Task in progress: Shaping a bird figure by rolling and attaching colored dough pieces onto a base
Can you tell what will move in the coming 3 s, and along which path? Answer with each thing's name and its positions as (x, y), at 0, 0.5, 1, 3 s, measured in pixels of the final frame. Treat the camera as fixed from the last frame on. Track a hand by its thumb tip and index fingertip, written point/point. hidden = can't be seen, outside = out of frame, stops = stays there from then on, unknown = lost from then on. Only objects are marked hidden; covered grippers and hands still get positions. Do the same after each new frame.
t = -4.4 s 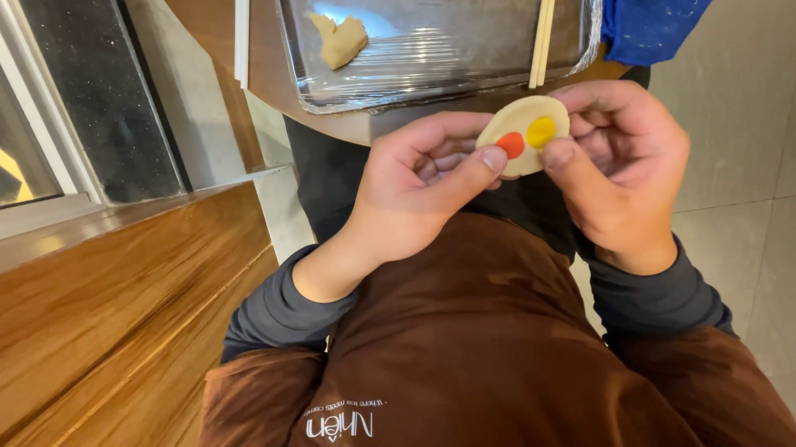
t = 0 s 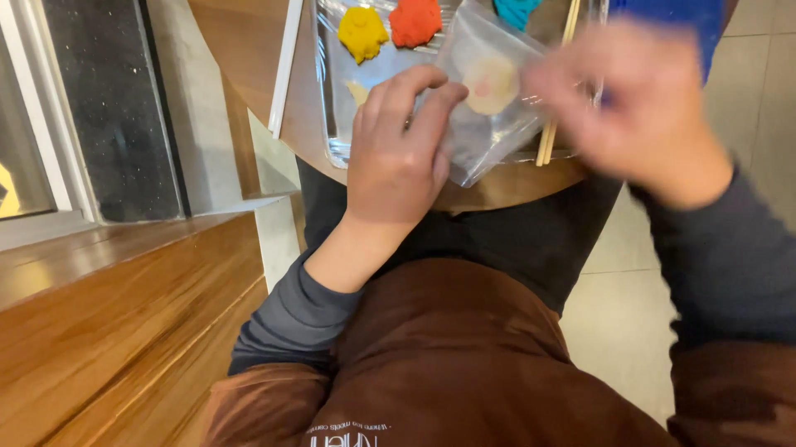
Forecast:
clear plastic sheet: (495, 93) (493, 93) (469, 110) (483, 109)
left hand: (437, 108)/(458, 88) (447, 124)/(456, 134) (451, 140)/(464, 123) (418, 130)/(456, 90)

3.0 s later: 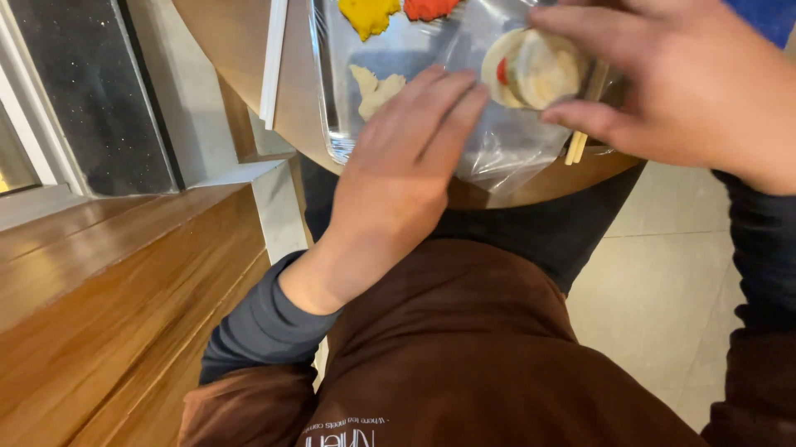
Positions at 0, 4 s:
left hand: (434, 133)/(482, 90) (465, 237)/(466, 226)
right hand: (556, 114)/(545, 7) (544, 34)/(544, 39)

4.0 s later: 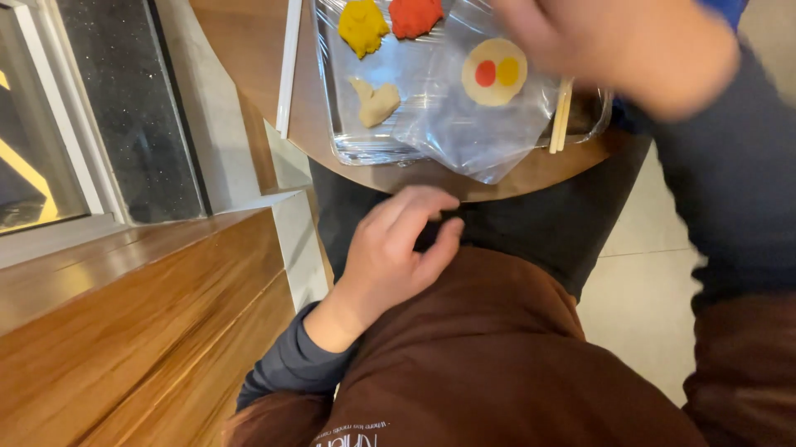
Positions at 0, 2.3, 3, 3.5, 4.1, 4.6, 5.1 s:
cream dough disc with red and yellow dots: (494, 72) (522, 125) (585, 107) (589, 99) (623, 95) (628, 94) (654, 81)
clear plastic sheet: (485, 97) (536, 134) (553, 118) (556, 117) (591, 126) (582, 122) (571, 120)
left hand: (453, 216)/(453, 206) (454, 203)/(458, 179) (516, 140)/(514, 150) (515, 139)/(508, 153) (544, 149)/(540, 155) (522, 134)/(510, 150) (485, 126)/(483, 140)
right hand: (498, 33)/(500, 38) (717, 93)/(715, 75) (563, 135)/(592, 72) (580, 131)/(612, 65) (633, 101)/(637, 82) (659, 87)/(641, 78) (708, 69)/(676, 62)

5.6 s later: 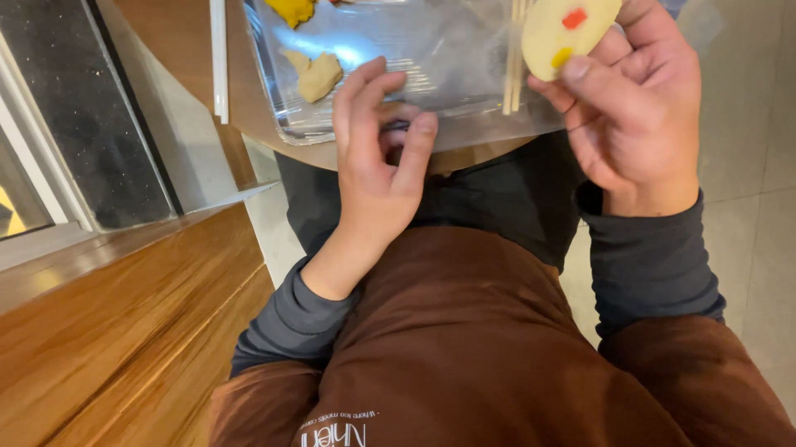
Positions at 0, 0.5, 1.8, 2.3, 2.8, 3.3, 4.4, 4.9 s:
cream dough disc with red and yellow dots: (568, 31) (468, 104) (438, 131) (438, 132) (443, 132) (439, 130) (419, 133) (378, 142)
clear plastic sheet: (491, 77) (507, 78) (507, 78) (507, 78) (507, 78) (507, 78) (507, 78) (554, 47)
left hand: (426, 122)/(406, 82) (410, 144)/(414, 98) (392, 154)/(394, 121) (392, 156)/(396, 124) (388, 163)/(396, 128) (400, 172)/(389, 131) (384, 171)/(375, 131) (358, 174)/(340, 138)
right hand: (566, 62)/(588, 8) (468, 146)/(472, 87) (438, 134)/(414, 122) (438, 131)/(414, 124) (452, 126)/(442, 108) (429, 175)/(431, 107) (514, 113)/(494, 101) (635, 73)/(624, 92)

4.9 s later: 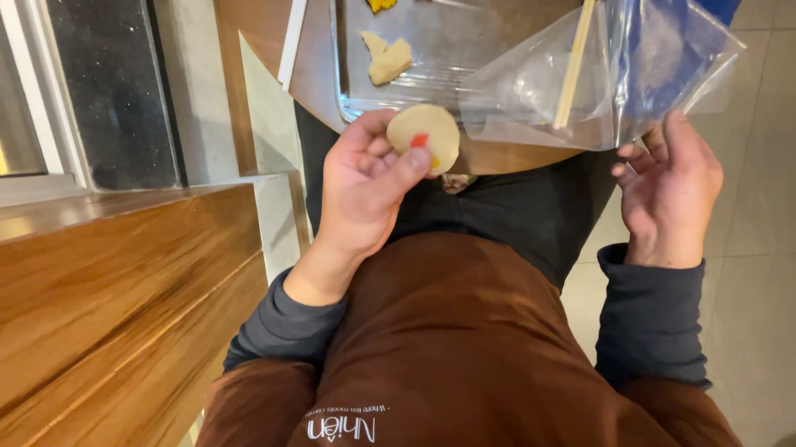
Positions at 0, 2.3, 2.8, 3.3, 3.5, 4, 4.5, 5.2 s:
cream dough disc with red and yellow dots: (424, 139) (475, 82) stops
red dough lump: hidden outside outside (483, 0) (487, 4) (476, 28) (507, 0) (484, 12)
small red dough piece: hidden hidden hidden hidden hidden (554, 34) (549, 31) (601, 15)
left hand: (423, 157)/(408, 122) (446, 6)/outside unknown
right hand: (673, 112)/(659, 128) outside unknown

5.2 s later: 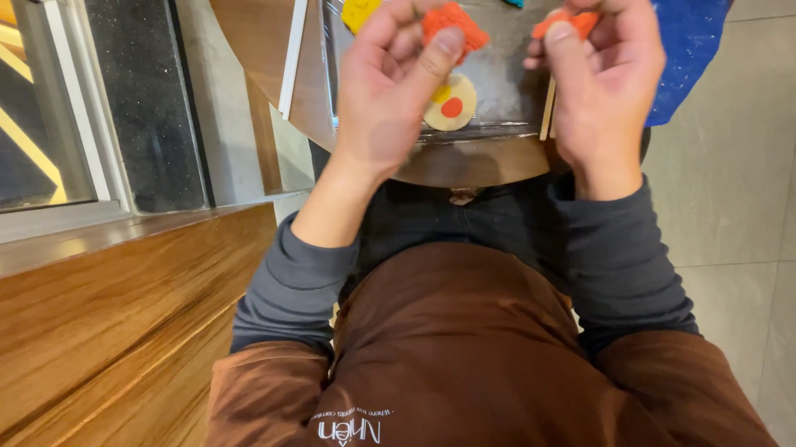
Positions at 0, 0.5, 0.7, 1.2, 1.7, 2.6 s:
red dough lump: (454, 30) (445, 15) (442, 9) stops
small red dough piece: (566, 24) (541, 58) (530, 32) (451, 40) (470, 109) (473, 129)
right hand: (554, 25)/(565, 13) (540, 50)/(530, 30) (531, 37)/(524, 12) (467, 113)/(468, 11) (462, 119)/(459, 80) (470, 133)/(450, 89)

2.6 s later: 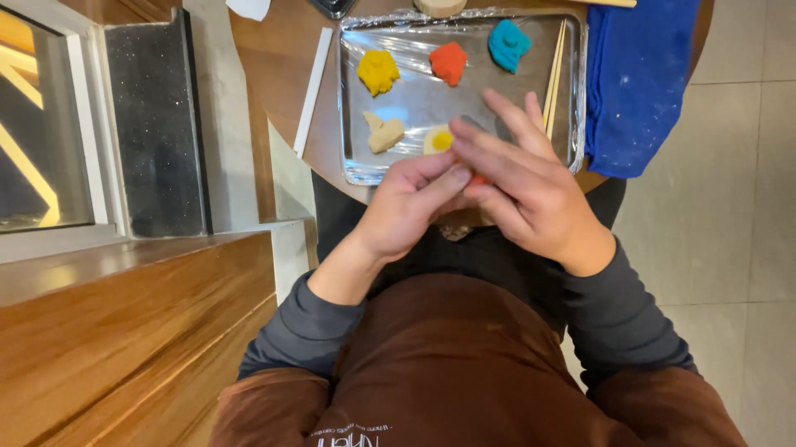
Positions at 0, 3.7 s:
small red dough piece: (474, 180) (374, 123)
left hand: (461, 172)/(480, 176) (342, 95)/(376, 73)
right hand: (472, 184)/(455, 147) (438, 95)/(452, 69)

